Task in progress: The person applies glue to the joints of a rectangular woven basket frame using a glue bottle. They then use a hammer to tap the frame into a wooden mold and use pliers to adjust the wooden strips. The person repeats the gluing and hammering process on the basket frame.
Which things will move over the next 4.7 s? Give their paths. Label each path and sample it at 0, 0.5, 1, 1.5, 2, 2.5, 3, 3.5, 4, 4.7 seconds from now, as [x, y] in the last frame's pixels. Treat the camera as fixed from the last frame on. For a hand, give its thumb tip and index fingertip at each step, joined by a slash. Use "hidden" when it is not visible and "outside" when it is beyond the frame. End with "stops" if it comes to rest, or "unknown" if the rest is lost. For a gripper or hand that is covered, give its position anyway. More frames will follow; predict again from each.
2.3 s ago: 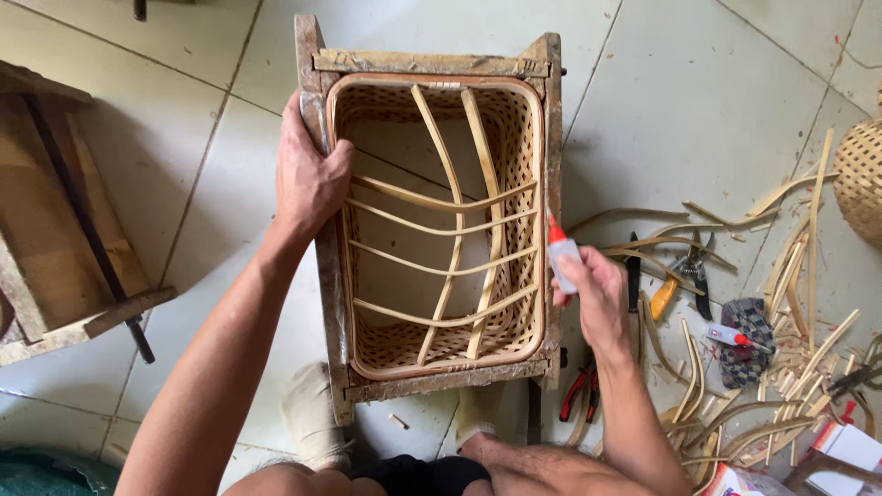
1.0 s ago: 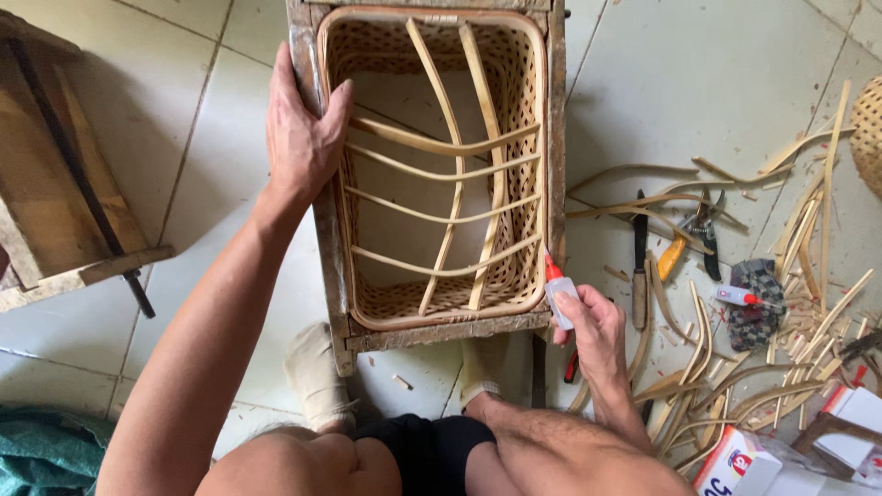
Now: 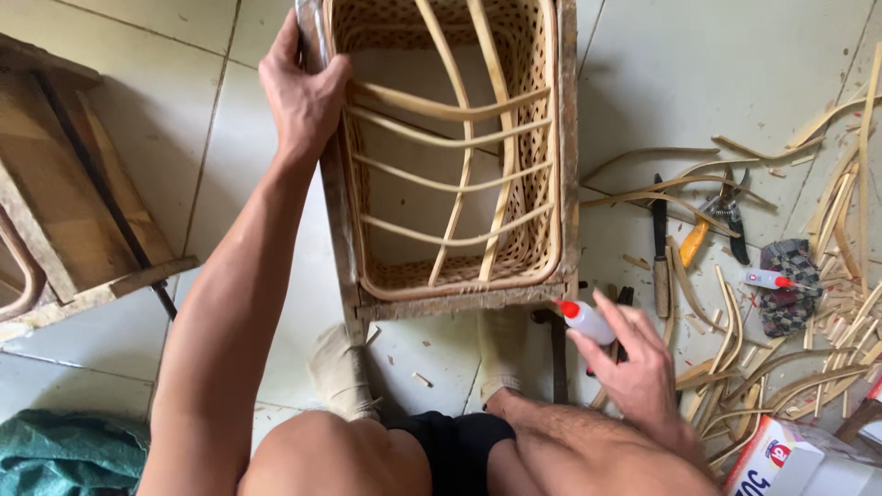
small glue bottle with red nozzle: [588, 322] [590, 284] [570, 286] [545, 286] [522, 288] [488, 288] [460, 289] [471, 289] [372, 204] [336, 201]
left hand: [335, 57]/[312, 4] [348, 176]/[321, 126] [363, 292]/[331, 236] [363, 292]/[331, 239] [363, 294]/[334, 241] [359, 295]/[331, 243] [356, 298]/[328, 245] [357, 298]/[328, 246] [354, 294]/[331, 247] [350, 293]/[328, 246]
right hand: [578, 340]/[598, 302] [591, 298]/[598, 266] [574, 299]/[576, 266] [550, 300]/[550, 267] [530, 306]/[527, 270] [497, 303]/[490, 269] [467, 307]/[459, 271] [477, 307]/[470, 269] [388, 190]/[362, 177] [348, 186]/[323, 177]

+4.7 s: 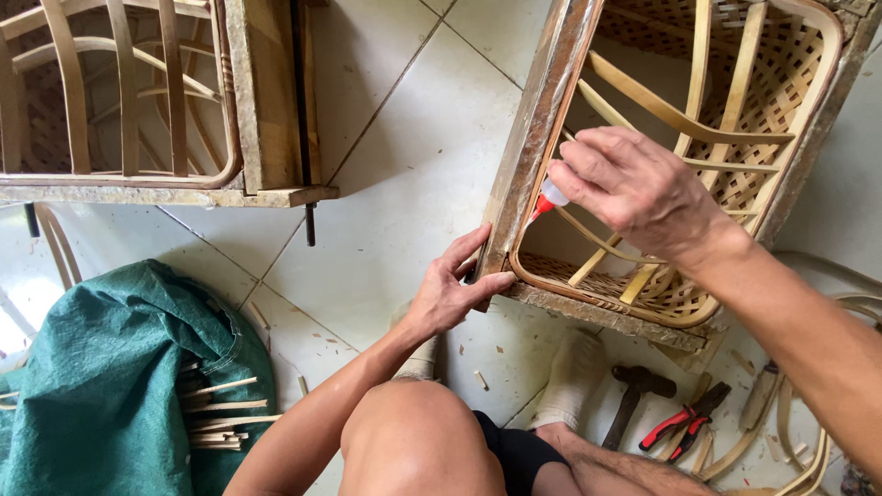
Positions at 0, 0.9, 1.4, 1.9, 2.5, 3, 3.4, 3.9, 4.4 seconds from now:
small glue bottle with red nozzle: [555, 192] [588, 128] [642, 48] [631, 30] outside outside outside outside outside
wooden mold holding a woven basket: [670, 158] [678, 143] [679, 148] [681, 140] [680, 143] [674, 139] [678, 136] [676, 138] [671, 144]
right hand: [574, 182]/[557, 165] [608, 114]/[594, 96] [668, 27]/[647, 16] [652, 8]/outside outside outside outside outside outside

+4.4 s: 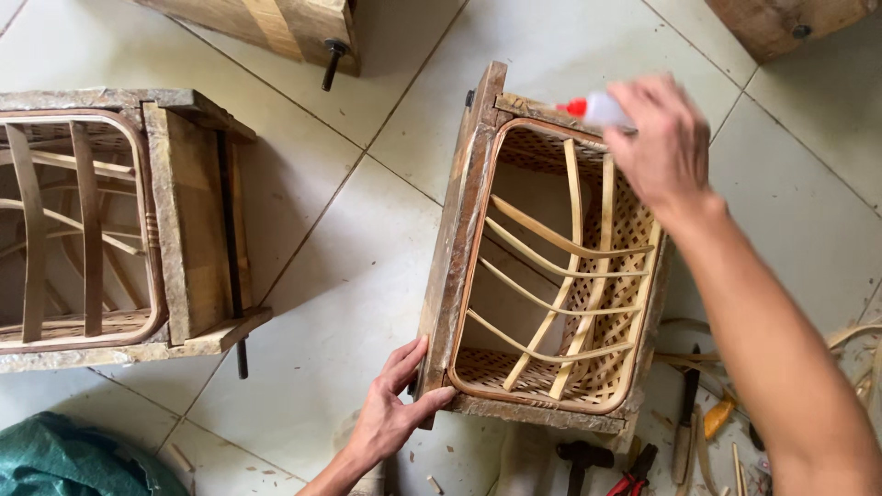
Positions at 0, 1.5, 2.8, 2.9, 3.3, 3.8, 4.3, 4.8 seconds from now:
small glue bottle with red nozzle: [604, 110] [653, 156] [675, 270] [673, 274] [672, 304] [650, 365] [638, 416] [628, 449]
right hand: [607, 115]/[610, 97] [658, 166]/[663, 148] [683, 270]/[664, 275] [683, 270]/[664, 278] [680, 306]/[656, 308] [659, 365]/[638, 368] [646, 419]/[625, 418] [617, 461]/[640, 429]

